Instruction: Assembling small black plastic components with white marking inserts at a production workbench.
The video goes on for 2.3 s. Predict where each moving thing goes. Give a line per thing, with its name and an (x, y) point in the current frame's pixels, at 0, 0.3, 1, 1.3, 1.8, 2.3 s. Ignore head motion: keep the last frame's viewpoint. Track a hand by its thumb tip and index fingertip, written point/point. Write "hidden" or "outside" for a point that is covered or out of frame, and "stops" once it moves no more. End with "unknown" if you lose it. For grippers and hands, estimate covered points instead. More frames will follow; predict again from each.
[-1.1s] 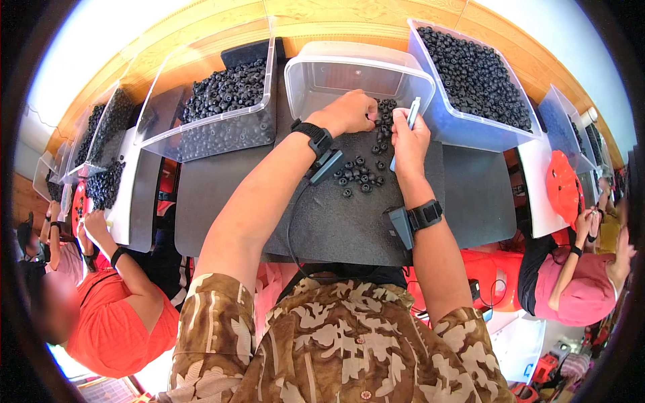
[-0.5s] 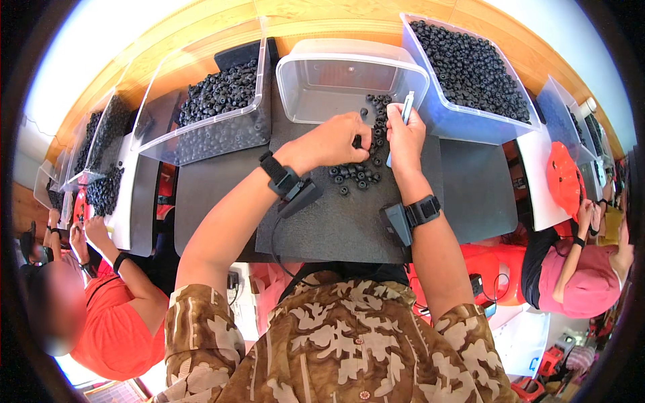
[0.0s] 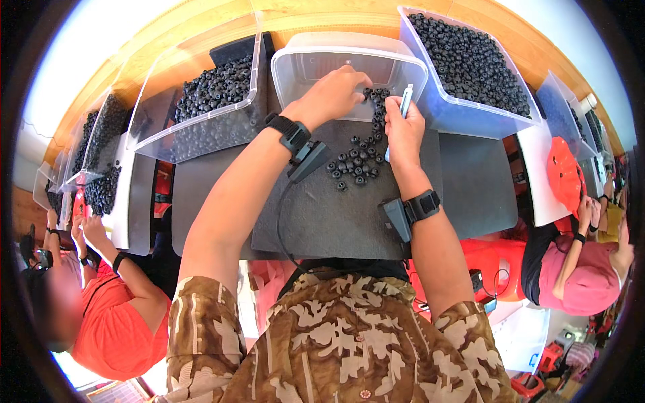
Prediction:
light blue pen-like tool: (402, 110) (403, 111) (404, 111) (404, 111) (408, 110) (418, 110)
handful of small black plastic parts: (377, 98) (381, 98) (378, 118) (372, 138) (373, 156) (373, 156)
left hand: (361, 98)/(367, 87) (378, 103)/(386, 88) (384, 114)/(382, 107) (377, 142)/(375, 134) (366, 101)/(373, 87) (382, 102)/(389, 89)
right hand: (390, 99)/(386, 103) (389, 101)/(386, 105) (390, 100)/(387, 104) (392, 100)/(388, 105) (394, 100)/(392, 105) (404, 97)/(402, 100)

